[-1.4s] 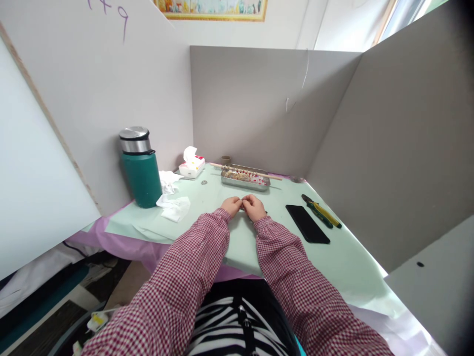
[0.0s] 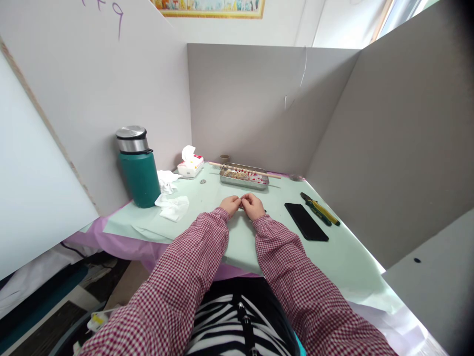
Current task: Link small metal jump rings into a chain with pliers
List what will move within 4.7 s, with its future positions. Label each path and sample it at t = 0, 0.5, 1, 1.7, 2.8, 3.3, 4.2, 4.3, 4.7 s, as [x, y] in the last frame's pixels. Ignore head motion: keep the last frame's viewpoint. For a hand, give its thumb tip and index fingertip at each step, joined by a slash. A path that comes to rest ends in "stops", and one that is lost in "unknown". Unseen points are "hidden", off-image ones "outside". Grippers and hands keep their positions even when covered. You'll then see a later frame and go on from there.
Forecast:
small black-handled pliers: hidden hidden hidden [242, 207] [243, 203] [241, 200] [243, 201] [241, 200] [237, 197]
left hand: [241, 200]/[240, 207] [241, 200]/[240, 207] [242, 201]/[241, 208] [239, 199]/[239, 206] [235, 196]/[237, 201] [229, 192]/[232, 197] [234, 191]/[236, 198] [233, 191]/[235, 196] [231, 190]/[230, 194]
right hand: [243, 200]/[242, 201] [244, 200]/[242, 201] [244, 201]/[242, 201] [241, 210]/[241, 209] [245, 204]/[245, 203] [243, 196]/[242, 195] [241, 196]/[239, 198] [241, 197]/[238, 197] [234, 201]/[230, 195]

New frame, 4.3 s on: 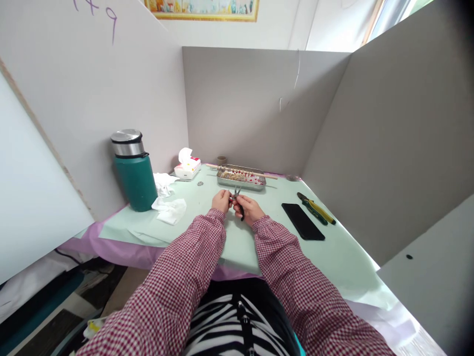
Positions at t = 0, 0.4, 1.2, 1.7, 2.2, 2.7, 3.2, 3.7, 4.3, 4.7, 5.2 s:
right hand: [238, 198]/[235, 198] [231, 203]/[227, 197] [238, 199]/[238, 203] stops

